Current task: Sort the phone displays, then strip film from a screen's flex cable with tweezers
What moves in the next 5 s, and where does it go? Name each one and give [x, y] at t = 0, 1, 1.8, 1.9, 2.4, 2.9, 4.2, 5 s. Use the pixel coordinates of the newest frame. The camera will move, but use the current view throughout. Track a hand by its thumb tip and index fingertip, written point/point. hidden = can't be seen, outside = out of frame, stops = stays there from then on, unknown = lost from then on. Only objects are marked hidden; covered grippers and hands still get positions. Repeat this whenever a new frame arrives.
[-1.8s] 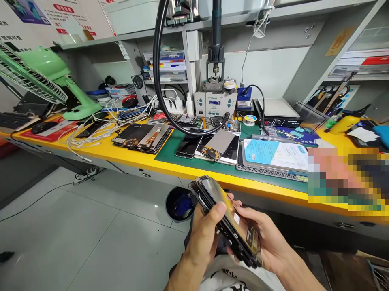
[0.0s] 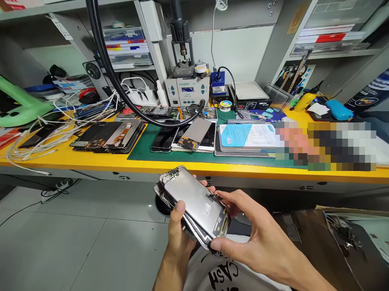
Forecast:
stack of phone displays: [191, 212] [190, 210] [186, 209] [185, 207] [179, 207] [178, 208] [187, 212] [193, 219]
silver-backed phone display: [196, 200] [205, 190] [236, 138] [228, 135] [207, 131] [195, 133] stops
left hand: [180, 197]/[192, 179] [177, 194]/[195, 184] [169, 194]/[188, 181] [168, 193]/[187, 180] [162, 195]/[176, 180] [159, 197]/[175, 181] [184, 197]/[195, 191] [184, 199]/[198, 191]
right hand: [216, 239]/[213, 194] [227, 218]/[223, 201] [241, 168]/[251, 158] [235, 157]/[243, 149] [203, 140]/[216, 135] [194, 142]/[204, 143] [212, 191]/[218, 203] [208, 203]/[210, 211]

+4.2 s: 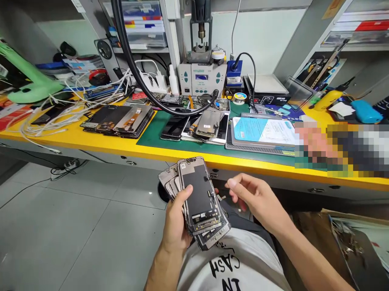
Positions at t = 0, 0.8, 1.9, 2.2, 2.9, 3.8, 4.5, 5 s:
stack of phone displays: [196, 200] [201, 208] [201, 212] [199, 212] [205, 211] [204, 216] [195, 216] [194, 217]
left hand: [194, 186]/[203, 181] [193, 188]/[207, 182] [193, 196]/[208, 187] [191, 195]/[204, 190] [198, 195]/[211, 188] [191, 198]/[205, 191] [185, 196]/[198, 195] [183, 193]/[196, 188]
right hand: [224, 183]/[229, 195] [217, 195]/[219, 202] [220, 196]/[226, 203] [236, 187]/[239, 183] [221, 192]/[223, 191] [224, 190]/[231, 200] [246, 198]/[230, 183] [243, 190]/[235, 187]

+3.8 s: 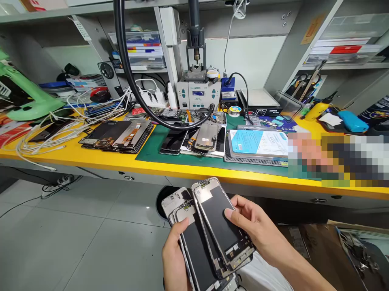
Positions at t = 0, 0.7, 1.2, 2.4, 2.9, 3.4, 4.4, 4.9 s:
stack of phone displays: [207, 236] [197, 237] [196, 238] [211, 231] [211, 230] [214, 239] [219, 247] [218, 249]
left hand: [192, 216]/[207, 208] [186, 214]/[199, 211] [183, 211]/[197, 204] [188, 211]/[188, 204] [183, 214]/[189, 212] [188, 220]/[194, 220] [194, 231]/[201, 229] [189, 232]/[197, 234]
right hand: [226, 207]/[233, 217] [249, 214]/[231, 198] [245, 205]/[237, 202] [226, 212]/[219, 205] [222, 210]/[218, 205] [226, 220]/[220, 217] [229, 225]/[221, 218] [231, 219]/[227, 212]

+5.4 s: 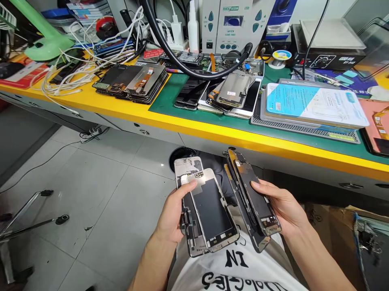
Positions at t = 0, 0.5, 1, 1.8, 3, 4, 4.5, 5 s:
stack of phone displays: [228, 206] [226, 204] [226, 201] [228, 200] [242, 205] [251, 211] [246, 199] [253, 199]
scuffed dark-backed phone display: hidden hidden hidden hidden [189, 193] [162, 186] [217, 81] [232, 89]
left hand: [197, 183]/[205, 184] [205, 185]/[206, 188] [195, 189]/[204, 188] [208, 192]/[207, 189] [191, 181]/[197, 184] [183, 179]/[171, 193] [223, 56]/[216, 71] [239, 71]/[230, 67]
right hand: [248, 185]/[239, 175] [237, 186]/[231, 183] [240, 181]/[235, 177] [236, 189]/[231, 183] [243, 193]/[236, 181] [245, 201]/[243, 186] [259, 200]/[244, 186] unknown

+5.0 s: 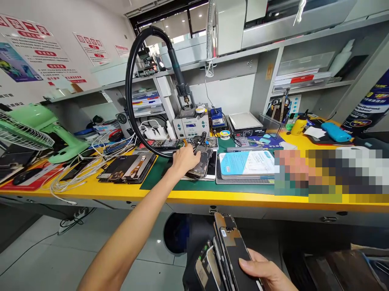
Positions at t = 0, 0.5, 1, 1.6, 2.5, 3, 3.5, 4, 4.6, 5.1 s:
stack of phone displays: [228, 263] [229, 260] outside outside [211, 288] outside [221, 288] [220, 290] [213, 280] [218, 276]
left hand: [199, 151]/[194, 149] [175, 226]/[185, 216] [192, 256]/[208, 247] [196, 284]/[216, 255] [192, 245]/[203, 230] [192, 238]/[204, 230] [192, 237]/[205, 230] [198, 241]/[209, 235] [206, 239]/[201, 232] [206, 243]/[201, 235]

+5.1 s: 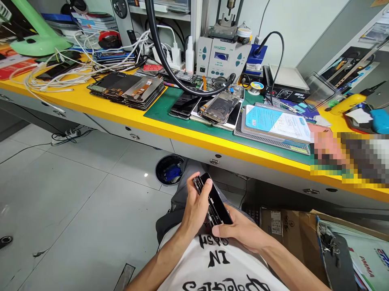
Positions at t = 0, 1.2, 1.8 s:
left hand: [208, 180]/[201, 174] [214, 192]/[202, 174] [206, 187]/[197, 173]
right hand: [214, 231]/[211, 213] [210, 247]/[206, 201] [211, 241]/[211, 189]

